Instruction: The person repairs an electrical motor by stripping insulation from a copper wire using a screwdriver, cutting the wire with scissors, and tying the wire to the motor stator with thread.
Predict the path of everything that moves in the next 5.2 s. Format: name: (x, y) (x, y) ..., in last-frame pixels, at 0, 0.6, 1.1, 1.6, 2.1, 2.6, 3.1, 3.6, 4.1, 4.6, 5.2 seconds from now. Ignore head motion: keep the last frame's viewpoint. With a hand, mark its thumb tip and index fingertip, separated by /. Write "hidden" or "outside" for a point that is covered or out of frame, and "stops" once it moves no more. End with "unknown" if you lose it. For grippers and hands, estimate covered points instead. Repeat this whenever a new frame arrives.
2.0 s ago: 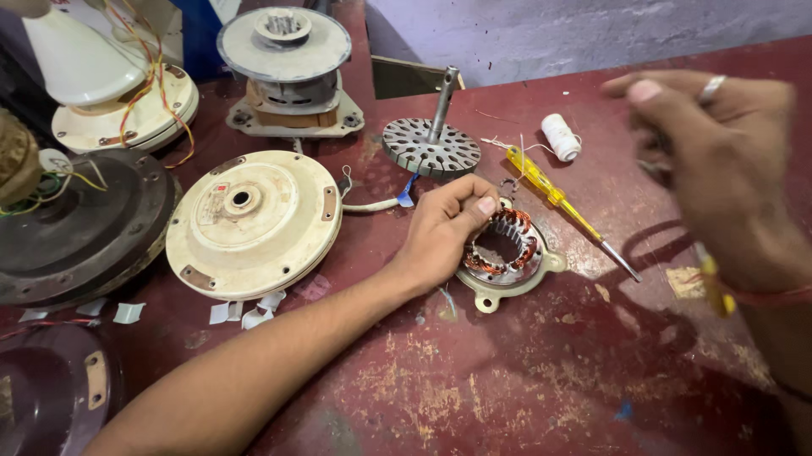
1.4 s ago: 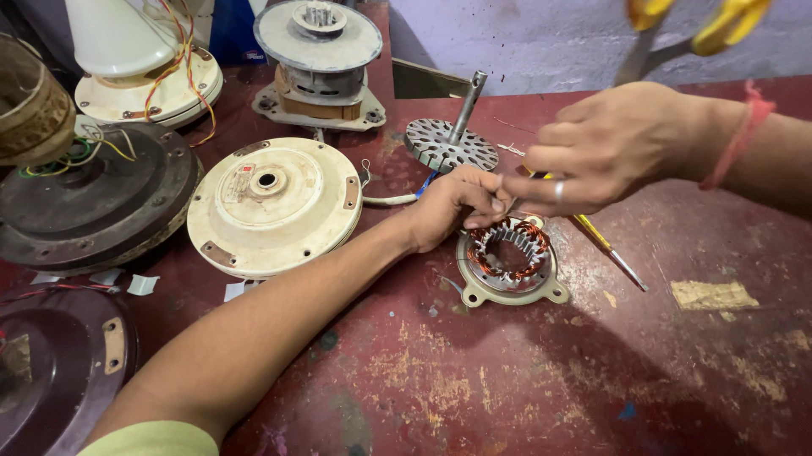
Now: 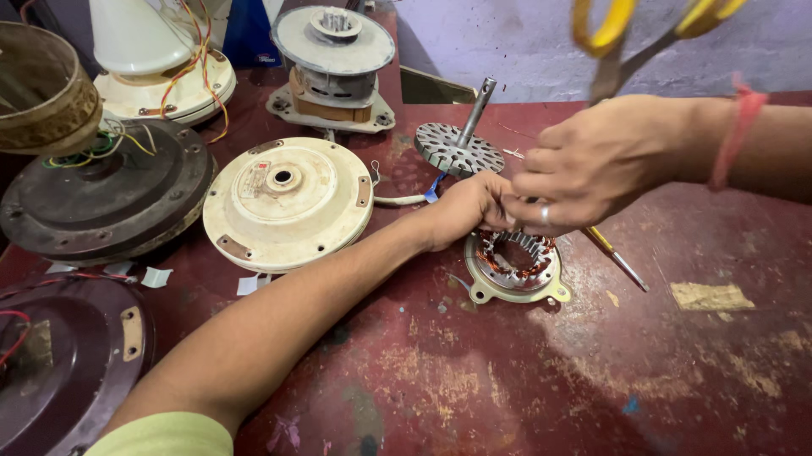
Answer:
yellow-handled scissors: (618, 70) (645, 214) (697, 305) (662, 304) (671, 281) (698, 200) (688, 207) (777, 205) stops
copper-wound motor stator: (514, 261) (515, 254) (539, 262) (538, 263) (537, 257) (522, 253) (531, 245) (531, 245) (540, 247) (529, 246) (529, 246)
short white thread piece: hidden hidden (572, 189) (547, 203) (561, 193) (553, 162) (543, 99) (614, 162) (601, 184) (590, 204) (614, 170)
left hand: (515, 218)/(519, 227) (527, 210)/(521, 219) (530, 212)/(518, 215) (529, 217)/(514, 215) (524, 219)/(512, 223) (510, 183)/(511, 194) (474, 116)/(476, 123) (511, 212)/(516, 206) (530, 227)/(526, 208) (469, 190)/(471, 186) (493, 130)/(480, 124)
right hand: (545, 209)/(518, 186) (635, 248)/(607, 221) (550, 216)/(556, 242) (532, 193)/(534, 226) (571, 183)/(560, 206) (653, 139)/(674, 143) (634, 168)/(643, 164) (555, 209)/(546, 205) (674, 129)/(669, 137) (548, 226)/(544, 225) (577, 167)/(598, 155)

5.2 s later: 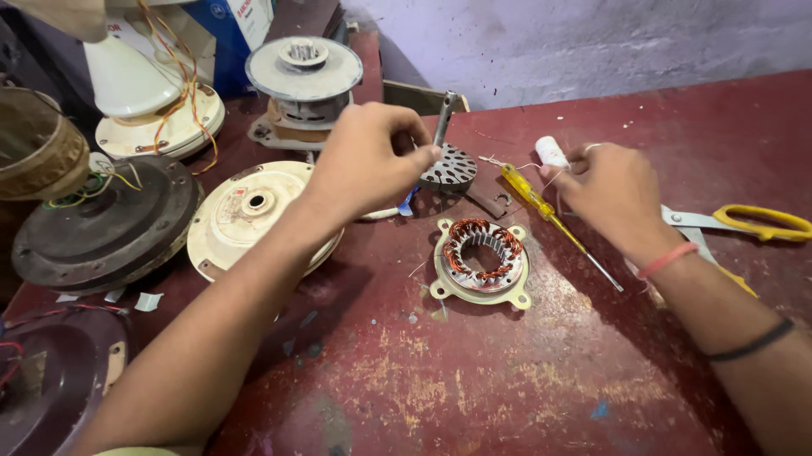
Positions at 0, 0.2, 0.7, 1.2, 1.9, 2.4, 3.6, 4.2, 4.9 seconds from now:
white thread spool: (551, 153) (550, 150) (564, 116) (464, 103) (480, 158) (481, 184) (413, 143) (414, 85) (493, 218)
left hand: (434, 151)/(425, 145) (442, 159)/(433, 157) (483, 189)/(488, 77) (449, 124)/(455, 119) (458, 137)/(501, 175) (488, 155)/(490, 179) (405, 121)/(428, 142) (374, 46)/(448, 60) (487, 242)/(509, 209)
right hand: (548, 172)/(572, 158) (545, 172)/(572, 165) (579, 147)/(602, 134) (569, 142)/(562, 138) (502, 205)/(503, 132) (563, 151)/(563, 154) (679, 96)/(680, 103) (588, 177)/(579, 175) (664, 99)/(657, 103)

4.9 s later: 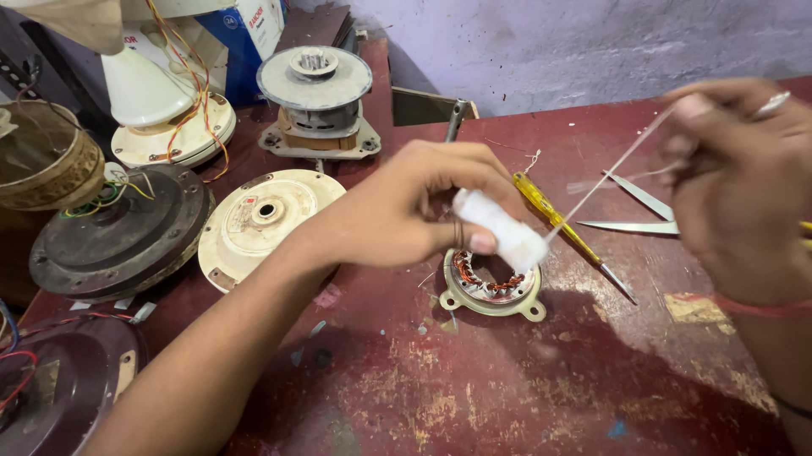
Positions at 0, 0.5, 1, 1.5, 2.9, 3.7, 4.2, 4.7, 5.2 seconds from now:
white thread spool: (500, 231) (505, 243) (435, 276) (399, 285) (421, 221) (410, 233) stops
left hand: (493, 253)/(516, 220) (486, 266)/(521, 228) (416, 269)/(448, 282) (389, 294)/(416, 272) (422, 203)/(435, 213) (533, 262)/(539, 260) (484, 202)/(495, 216) (457, 153)/(464, 167) (440, 132)/(447, 157)
right hand: (675, 110)/(667, 114) (586, 185)/(584, 189) (563, 198)/(556, 208) (545, 166)/(532, 146) (592, 165)/(586, 171) (538, 261)/(528, 253) (578, 161)/(576, 162) (575, 153)/(575, 144) (506, 141)/(510, 141)

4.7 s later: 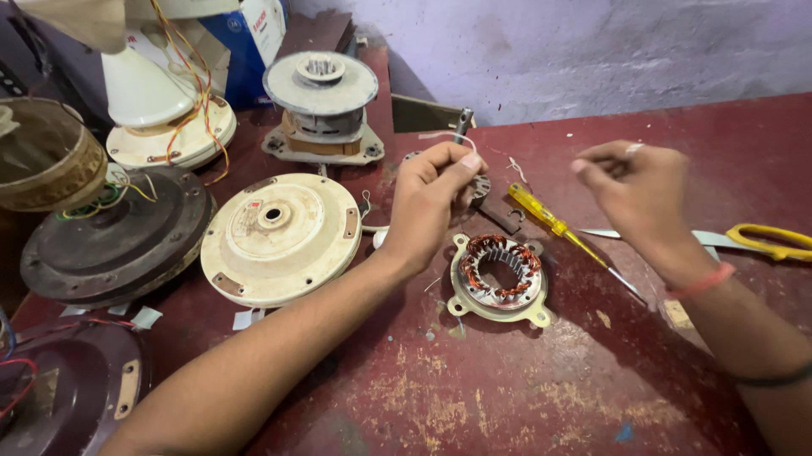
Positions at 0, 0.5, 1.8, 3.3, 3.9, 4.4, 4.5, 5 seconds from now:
thin copper wire piece: (505, 152) (505, 152) hidden hidden hidden (482, 134) (482, 133) (539, 114)
left hand: (473, 161)/(479, 176) (458, 141)/(464, 166) (448, 142)/(451, 164) (449, 136)/(456, 159) (444, 129)/(447, 152) (447, 130)/(450, 154) (449, 132)/(452, 155) (462, 131)/(477, 137)
right hand: (581, 163)/(581, 154) (508, 149)/(512, 150) (499, 139)/(499, 136) (503, 147)/(511, 145) (493, 139)/(494, 137) (487, 131)/(491, 121) (489, 128)/(490, 123) (544, 107)/(542, 105)

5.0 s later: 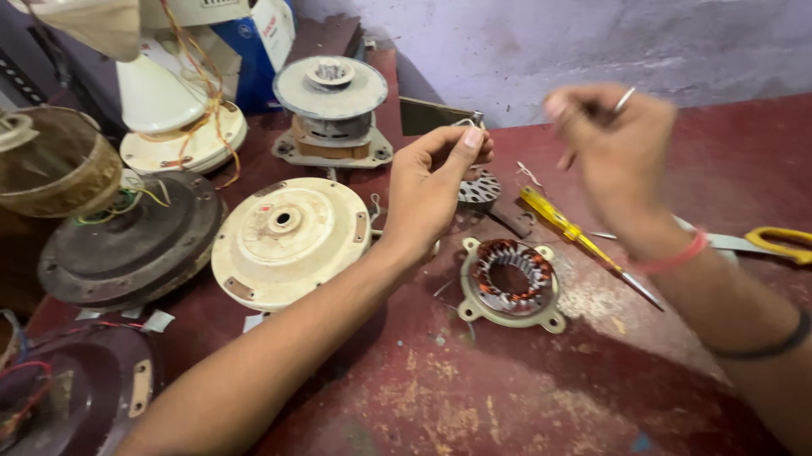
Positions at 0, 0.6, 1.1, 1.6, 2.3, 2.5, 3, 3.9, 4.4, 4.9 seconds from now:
thin copper wire piece: (553, 114) (637, 163) (589, 163) (533, 202) (534, 190) (533, 191) (554, 197) (543, 195) (524, 200) (523, 195)
left hand: (474, 133)/(490, 139) (509, 200)/(515, 210) (536, 197)/(540, 197) (528, 208)/(517, 180) (534, 208)/(555, 193) (534, 209)/(548, 211) (523, 206)/(516, 213) (533, 199)/(554, 180) (548, 226)/(569, 205) (541, 215)/(554, 202)
right hand: (558, 107)/(557, 105) (643, 139)/(635, 147) (583, 182)/(577, 183) (538, 218)/(525, 217) (558, 204)/(568, 186) (559, 204)/(568, 190) (564, 205)/(579, 188) (560, 211)/(552, 186) (566, 215)/(584, 179) (572, 212)/(593, 174)

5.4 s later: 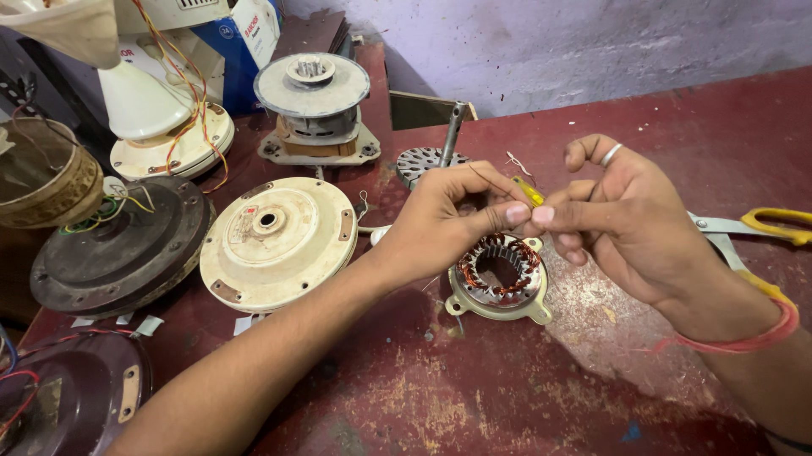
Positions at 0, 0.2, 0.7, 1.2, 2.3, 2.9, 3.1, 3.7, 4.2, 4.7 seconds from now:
thin copper wire piece: (500, 186) (522, 209) (524, 206) (520, 203) (509, 199) (517, 212) (517, 213) (502, 204) (516, 203) (503, 186)
left hand: (522, 213)/(530, 206) (516, 195)/(520, 199) (512, 194)/(513, 187) (509, 184)/(521, 191) (502, 193)/(504, 198) (510, 215)/(512, 217) (508, 220)/(515, 212) (495, 226)/(493, 207) (510, 220)/(498, 213) (494, 189)/(494, 197)
right hand: (556, 202)/(575, 164) (557, 199)/(580, 160) (548, 200)/(580, 163) (538, 208)/(585, 182) (516, 213)/(521, 164) (519, 223)/(525, 197) (522, 223)/(529, 204) (518, 207)/(511, 199) (530, 203)/(526, 198) (574, 161)/(577, 147)

